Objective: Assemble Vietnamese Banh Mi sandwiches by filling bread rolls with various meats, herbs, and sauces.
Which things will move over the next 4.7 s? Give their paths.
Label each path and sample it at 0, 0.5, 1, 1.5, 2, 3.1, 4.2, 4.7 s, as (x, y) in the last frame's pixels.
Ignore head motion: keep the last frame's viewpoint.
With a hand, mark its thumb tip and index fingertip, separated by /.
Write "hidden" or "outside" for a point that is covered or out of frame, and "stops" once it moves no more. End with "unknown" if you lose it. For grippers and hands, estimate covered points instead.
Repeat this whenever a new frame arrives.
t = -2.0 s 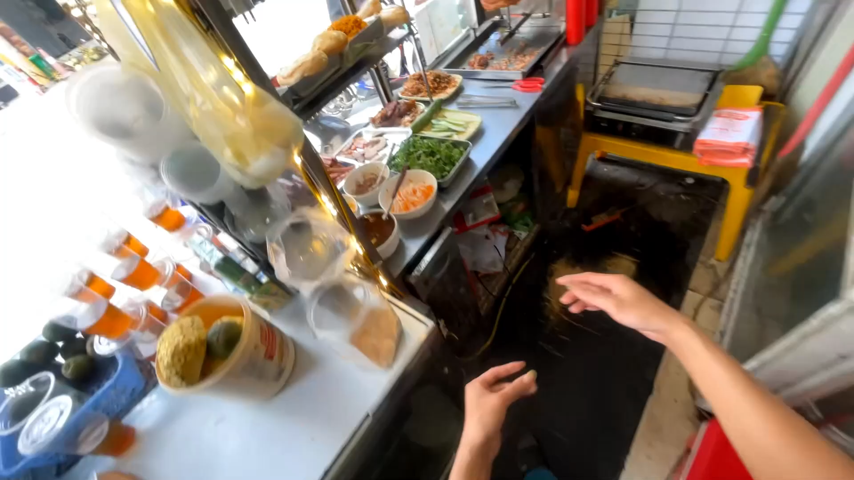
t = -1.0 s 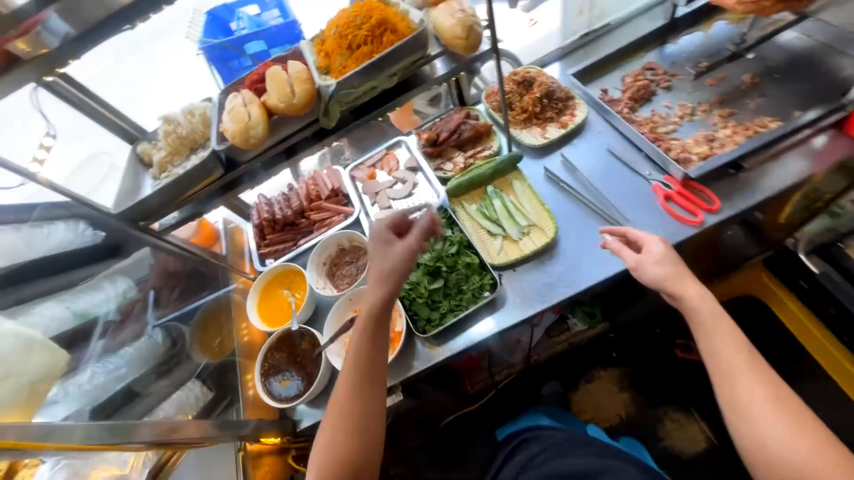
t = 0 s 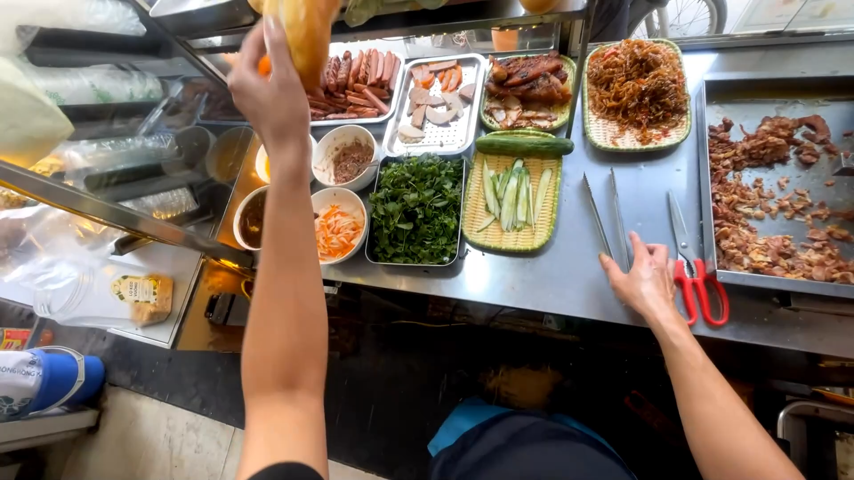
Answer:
split bread roll: (302, 33) (476, 278) (517, 299) (828, 416) outside (658, 301) (327, 267) (342, 246)
metal tongs: (608, 219) (608, 219) (608, 219) (608, 219) (608, 219) (608, 219) (423, 226) (428, 220)
left hand: (271, 26)/(278, 18) (458, 313)/(442, 291) (488, 320)/(502, 291) (795, 479)/outside outside (661, 344)/(662, 287) (329, 292)/(296, 256) (347, 274)/(310, 236)
right hand: (602, 259)/(630, 238) (466, 304)/(506, 244) (541, 330)/(586, 286) (768, 470)/(751, 454) outside (689, 327)/(693, 312) (421, 252)/(433, 235) (415, 247)/(418, 226)

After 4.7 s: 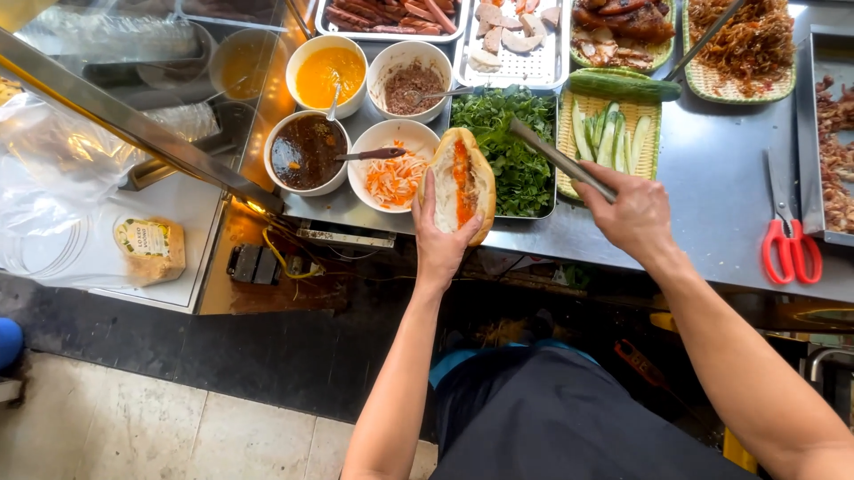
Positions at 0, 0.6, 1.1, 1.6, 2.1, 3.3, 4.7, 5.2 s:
split bread roll: (459, 184) (487, 160) (483, 159) (457, 182) (483, 164) (519, 159) (478, 110) (477, 84)
metal tongs: (563, 160) (555, 178) (563, 201) (564, 187) (591, 162) (625, 155) (554, 65) (562, 73)
bunch of green herbs: hidden (484, 147) (475, 142) (452, 175) (477, 157) (518, 159) (477, 117) (479, 91)
cucumber strips: hidden hidden hidden hidden hidden (608, 135) (465, 105) (469, 83)
left hand: (484, 219)/(431, 168) (523, 202)/(454, 152) (517, 197)/(445, 153) (491, 221)/(423, 177) (519, 207)/(450, 156) (554, 207)/(482, 147) (512, 162)/(447, 106) (514, 127)/(443, 75)
right hand: (576, 189)/(577, 165) (569, 210)/(576, 180) (579, 229)/(582, 199) (577, 207)/(577, 185) (600, 195)/(608, 167) (637, 187)/(653, 159) (567, 71)/(566, 58) (578, 84)/(583, 68)

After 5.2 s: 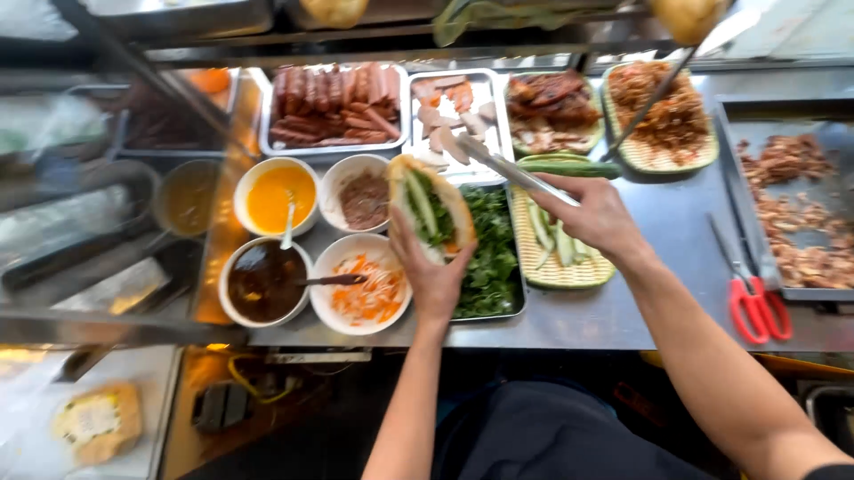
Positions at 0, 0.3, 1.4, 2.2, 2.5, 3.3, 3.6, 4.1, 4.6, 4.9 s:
split bread roll: (430, 207) (428, 203) (523, 170) (454, 189) (426, 199) (362, 191) (345, 194) (358, 187) (577, 202) (715, 213)
metal tongs: (514, 171) (474, 209) (632, 147) (516, 127) (484, 114) (451, 147) (422, 117) (413, 195) (685, 229) outside
bunch of green herbs: (434, 213) (433, 218) (522, 179) (457, 207) (431, 216) (373, 189) (358, 196) hidden hidden hidden
cucumber strips: (422, 204) (430, 213) (517, 170) hidden hidden hidden hidden hidden hidden hidden
pale pork roll slice: (454, 145) (413, 182) (525, 140) (441, 162) (411, 173) (338, 169) (318, 170) hidden hidden hidden
orange-edged ham slice: hidden hidden (587, 106) (447, 189) (417, 201) (350, 187) (332, 189) (459, 190) (582, 191) (720, 202)
brown pork roll slice: hidden hidden hidden hidden (441, 103) (373, 212) (357, 220) (374, 212) (578, 231) (711, 243)
red sausage strip: hidden hidden hidden hidden hidden hidden (385, 107) (338, 175) (564, 199) (700, 208)
left hand: (475, 243)/(393, 204) (479, 238)/(391, 196) (545, 218)/(494, 151) (502, 230)/(412, 179) (479, 236)/(382, 193) (408, 220)/(317, 199) (402, 224)/(299, 198) (414, 227)/(318, 183) (600, 268)/(541, 180) (735, 278)/(671, 190)
right hand: (533, 197)/(535, 176) (494, 240)/(491, 210) (635, 178)/(643, 158) (537, 148)/(535, 127) (506, 127)/(499, 110) (485, 164)/(472, 146) (437, 133)/(437, 114) (440, 218)/(442, 189) (694, 274)/(708, 238) outside

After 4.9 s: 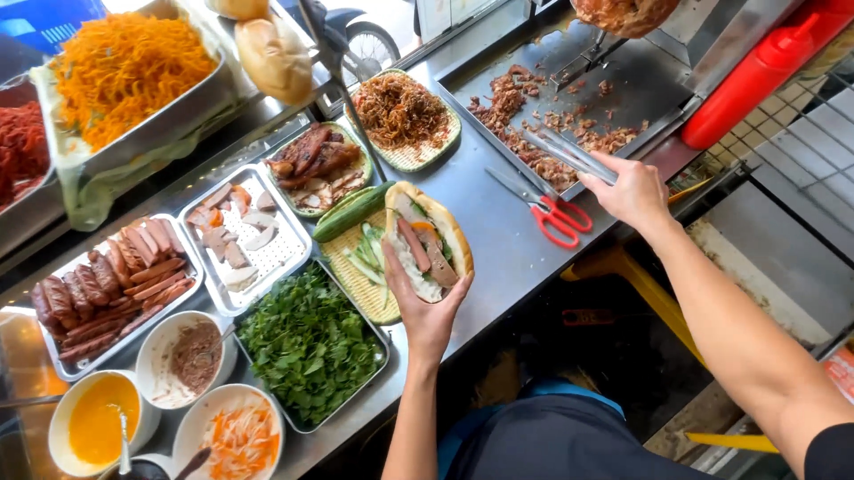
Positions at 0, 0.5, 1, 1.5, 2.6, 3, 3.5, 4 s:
split bread roll: (427, 241) (503, 194) (518, 180) (512, 178) (503, 187) (438, 240) (313, 341) (278, 334)
metal tongs: (571, 155) (565, 147) (563, 186) (578, 214) (595, 133) (544, 171) (363, 223) (326, 204)
orange-edged ham slice: (423, 231) (499, 185) hidden hidden hidden hidden hidden hidden
brown pork roll slice: (440, 265) (516, 214) (528, 201) (524, 206) (524, 214) (462, 266) (342, 369) (308, 356)
red sausage strip: (414, 245) (492, 197) (508, 185) (507, 191) (501, 203) (438, 257) (316, 360) (281, 350)
shaved kebab meat portion: hidden (535, 136) (509, 155) (504, 162) (495, 180) (430, 233) (309, 333) (275, 325)
left hand: (475, 280)/(385, 244) (546, 225)/(465, 196) (560, 219)/(482, 177) (551, 217)/(476, 176) (547, 219)/(469, 194) (483, 267)/(404, 249) (369, 362)/(275, 356) (336, 346)/(242, 347)
right hand: (584, 181)/(591, 155) (587, 166)/(579, 148) (584, 221)/(582, 188) (606, 245)/(603, 214) (625, 149)/(620, 125) (579, 182)/(566, 161) (382, 234)/(384, 210) (342, 216)/(340, 198)

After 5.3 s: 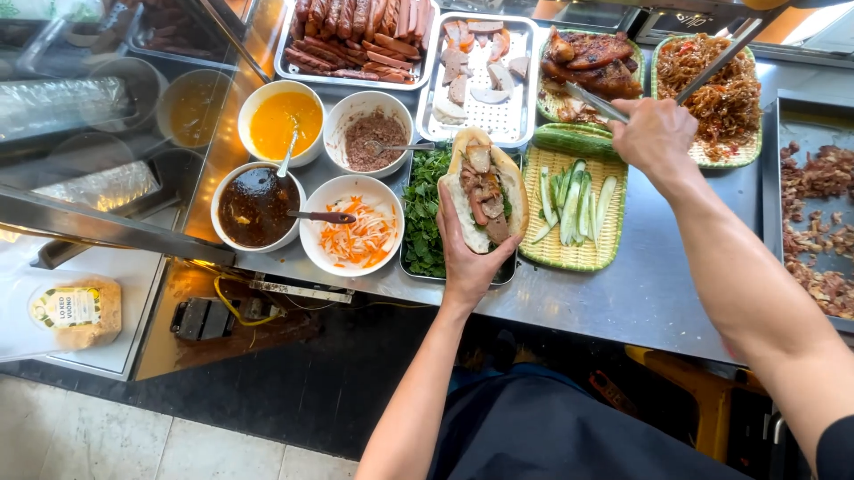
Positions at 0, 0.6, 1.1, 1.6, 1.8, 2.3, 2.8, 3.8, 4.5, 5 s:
split bread roll: (483, 191) (491, 190) (500, 182) (492, 202) (493, 203) (494, 203) (491, 202) (331, 256) (180, 181) (185, 155)
metal tongs: (596, 103) (583, 95) (612, 112) (601, 121) (596, 117) (600, 107) (598, 127) (454, 191) outside outside
brown pork roll slice: (496, 229) (505, 227) (513, 216) (508, 237) (509, 238) (510, 238) (504, 239) hidden hidden hidden
red sausage strip: (476, 208) (486, 208) (492, 196) (486, 217) (488, 219) (488, 218) (484, 218) hidden hidden hidden
shaved kebab meat portion: (478, 187) (487, 186) (495, 178) (489, 197) (490, 198) (491, 198) (488, 197) hidden hidden hidden
roast pork slices: (479, 159) (486, 159) (491, 153) (484, 172) (485, 172) (487, 172) (485, 170) (303, 221) (149, 137) (162, 110)
left hand: (528, 240)/(443, 181) (526, 236)/(452, 182) (535, 222)/(460, 175) (539, 244)/(452, 194) (531, 245)/(453, 196) (532, 245)/(454, 196) (536, 248)/(451, 189) (343, 318)/(275, 263) (193, 252)/(124, 175) (193, 224)/(137, 146)
right hand: (618, 118)/(614, 101) (600, 107)/(605, 95) (625, 136)/(628, 117) (624, 138)/(615, 119) (613, 134)/(618, 118) (623, 121)/(620, 108) (618, 148)/(610, 128) (495, 238)/(487, 188) outside outside

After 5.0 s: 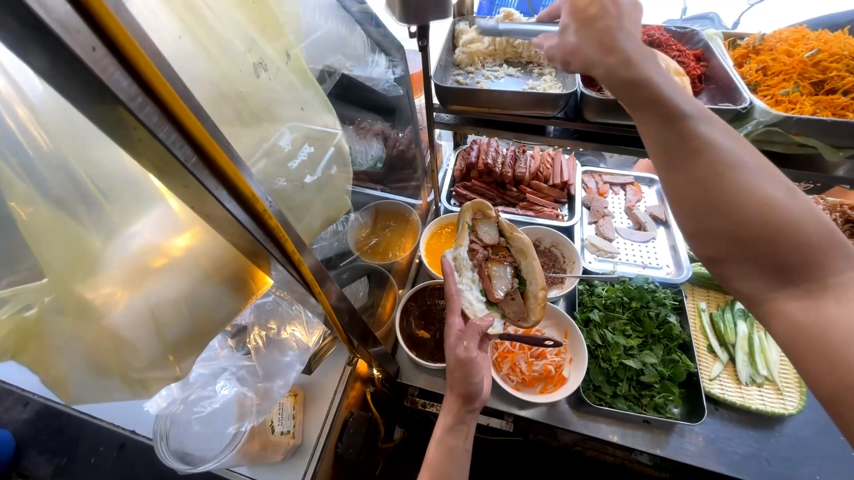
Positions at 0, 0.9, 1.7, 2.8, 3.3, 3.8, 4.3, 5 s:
split bread roll: (495, 267) (510, 245) (526, 249) (526, 293) (528, 339) (498, 389) (464, 394) (485, 402)
metal tongs: (518, 28) (595, 67) (600, 245) (607, 343) (623, 370) (653, 376) (615, 392) (612, 410)
roast pork slices: (486, 231) (502, 211) hidden hidden hidden hidden hidden hidden
pale meat floss clump: (476, 36) hidden (518, 218) (522, 281) (534, 348) (501, 393) (467, 403) (485, 407)
left hand: (494, 327)/(448, 255) (513, 288)/(467, 234) (526, 304)/(483, 241) (534, 337)/(482, 283) (542, 386)/(480, 335) (513, 447)/(448, 389) (460, 451)/(421, 386) (489, 441)/(439, 382)
right hand: (534, 36)/(546, 16) (592, 71)/(627, 90) (618, 283)/(632, 251) (644, 379)/(633, 339) (664, 401)/(650, 363) (691, 412)/(684, 371) (644, 421)/(642, 390) (644, 449)/(634, 410)

